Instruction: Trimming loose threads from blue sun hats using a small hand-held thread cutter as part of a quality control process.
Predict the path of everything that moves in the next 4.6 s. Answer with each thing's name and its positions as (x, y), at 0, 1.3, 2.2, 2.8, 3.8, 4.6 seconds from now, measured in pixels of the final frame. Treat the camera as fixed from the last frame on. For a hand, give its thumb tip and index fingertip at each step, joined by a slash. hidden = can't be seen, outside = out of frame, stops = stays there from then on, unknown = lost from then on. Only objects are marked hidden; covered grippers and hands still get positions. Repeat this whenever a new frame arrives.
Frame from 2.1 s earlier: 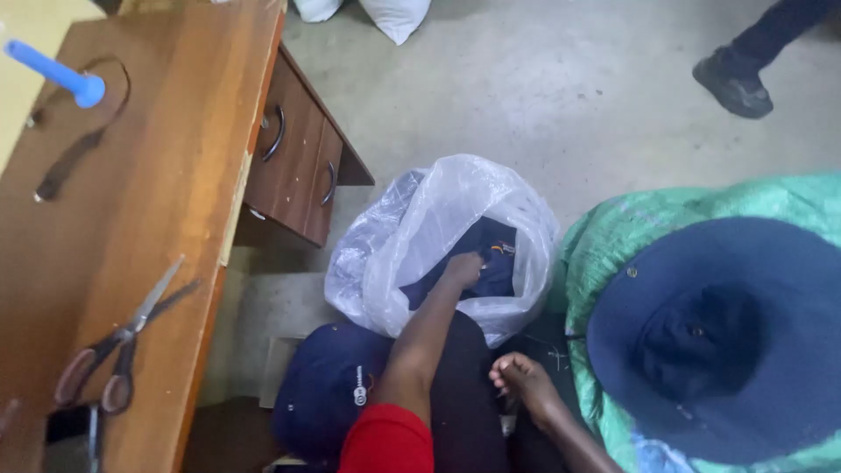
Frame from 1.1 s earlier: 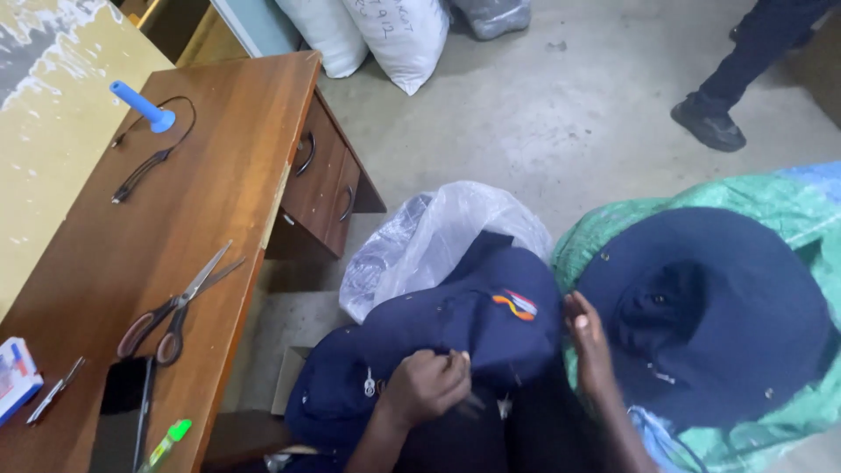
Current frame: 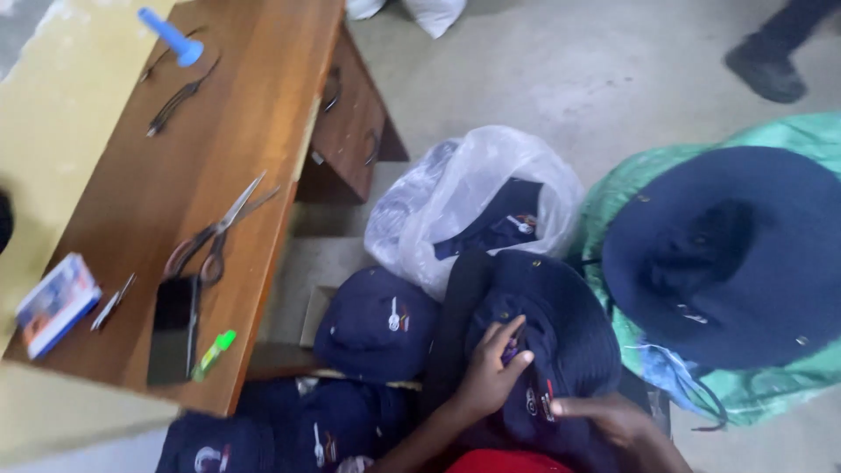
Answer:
navy sun hat with embroidered logo: (541, 344) (575, 333) (581, 337) (588, 337) (588, 342) (589, 347)
purple thread snips: (510, 349) (515, 381) (522, 370) (524, 374) (545, 376) (538, 377)
left hand: (527, 353)/(524, 319) (527, 383)/(517, 343) (521, 373)/(516, 343) (521, 372)/(521, 344) (544, 390)/(534, 358) (537, 384)/(531, 358)
right hand: (551, 407)/(541, 384) (569, 354)/(561, 333) (581, 402)/(569, 369) (575, 370)/(568, 348) (570, 378)/(564, 356) (570, 366)/(568, 341)

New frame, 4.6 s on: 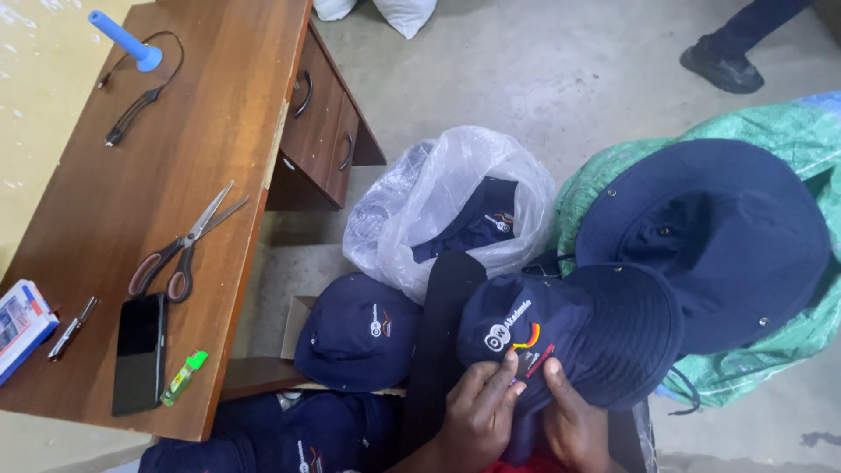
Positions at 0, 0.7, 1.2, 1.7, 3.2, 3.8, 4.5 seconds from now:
purple thread snips: (519, 374) (523, 374) (525, 367) (526, 372) (483, 365) (493, 372) (485, 363)
left hand: (519, 382)/(511, 356) (521, 384)/(516, 361) (519, 380)/(516, 356) (523, 380)/(519, 351) (482, 372)/(497, 357) (499, 378)/(501, 367) (496, 365)/(504, 360)
right hand: (551, 361)/(547, 336) (554, 367)/(559, 340) (547, 371)/(552, 332) (557, 368)/(544, 347) (571, 386)/(531, 354) (568, 390)/(531, 365) (570, 391)/(536, 358)

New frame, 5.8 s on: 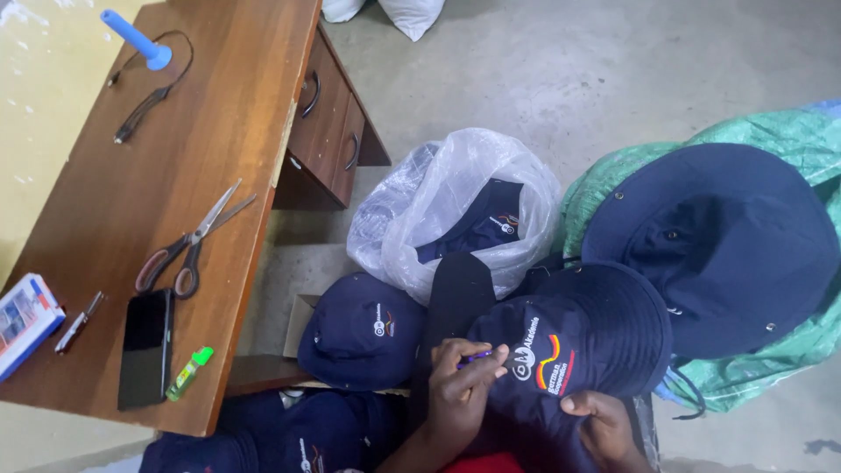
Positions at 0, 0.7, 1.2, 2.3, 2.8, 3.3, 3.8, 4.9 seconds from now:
purple thread snips: (489, 356) (489, 363) (486, 364) (494, 368) (488, 362) (488, 363) (492, 363) (430, 340)
left hand: (500, 362)/(507, 351) (499, 366)/(507, 359) (500, 372)/(504, 358) (497, 375)/(503, 356) (498, 370)/(504, 356) (498, 370)/(501, 355) (502, 371)/(508, 357) (430, 340)/(427, 318)
right hand: (568, 400)/(536, 365) (571, 403)/(534, 365) (573, 409)/(538, 371) (567, 406)/(544, 379) (568, 409)/(532, 377) (569, 413)/(538, 374) (562, 414)/(532, 385) unknown

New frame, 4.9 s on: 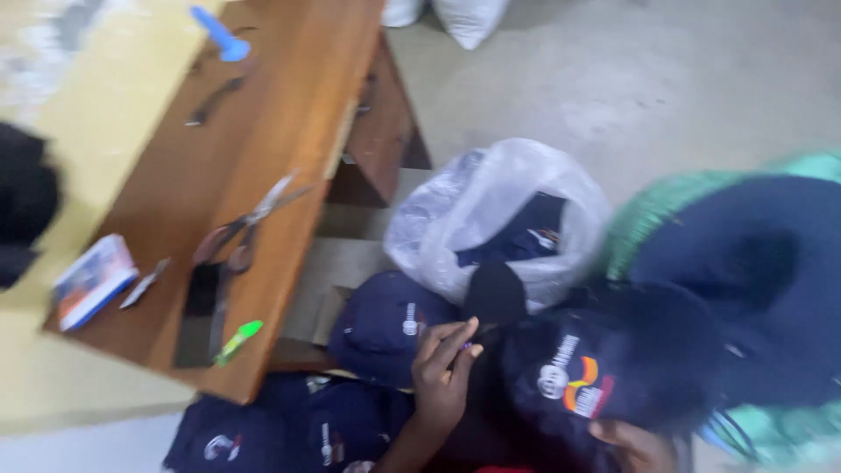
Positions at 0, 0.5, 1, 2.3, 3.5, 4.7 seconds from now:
navy sun hat with embroidered logo: hidden hidden (594, 358) (612, 369) (616, 369) (605, 357)
purple thread snips: (469, 344) (245, 303) (245, 293) stops
green lighter: (238, 342) (238, 342) (239, 351) (533, 355) (536, 353) (439, 308)
left hand: (472, 344)/(471, 322) (254, 301)/(246, 290) (268, 341)/(229, 337) (526, 341)/(530, 380) (549, 357)/(535, 381) (464, 316)/(453, 280)

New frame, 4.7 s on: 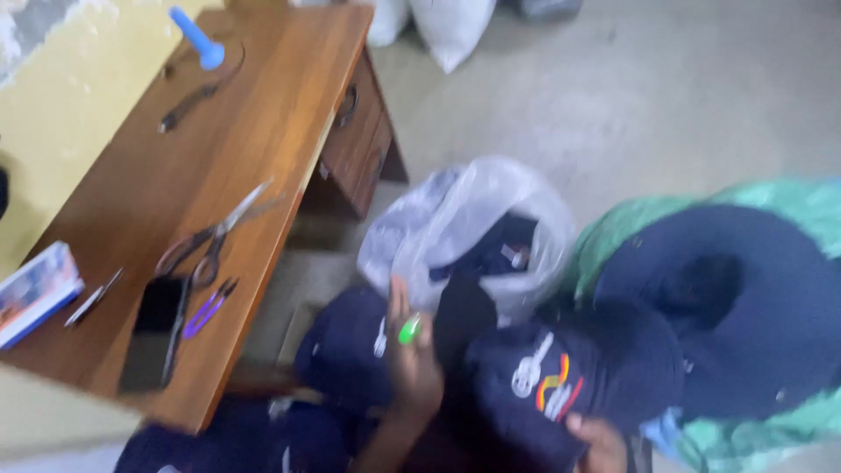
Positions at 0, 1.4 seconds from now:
navy sun hat with embroidered logo: (572, 374) (595, 405)
green lighter: (410, 330) (499, 385)
left hand: (435, 337)/(423, 301) (492, 368)/(491, 411)
right hand: (572, 419)/(557, 387) (531, 434)/(526, 396)

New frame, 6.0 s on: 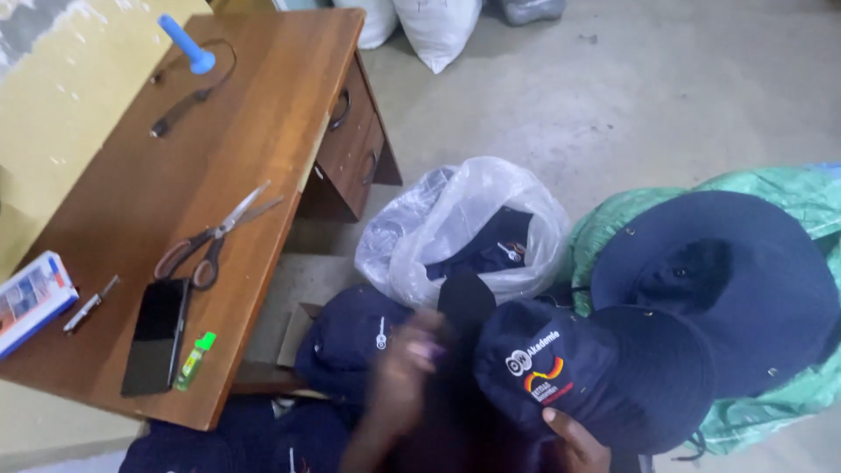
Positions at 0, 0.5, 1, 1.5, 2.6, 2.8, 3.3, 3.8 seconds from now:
purple thread snips: (423, 351) (507, 377) (514, 377) (504, 372) (505, 371) (507, 370) (518, 373) (506, 365)
left hand: (415, 345)/(424, 317) (526, 384)/(528, 357) (531, 387)/(537, 364) (520, 375)/(526, 354) (521, 376)/(530, 353) (523, 374)/(530, 352) (524, 378)/(530, 354) (513, 379)/(529, 359)

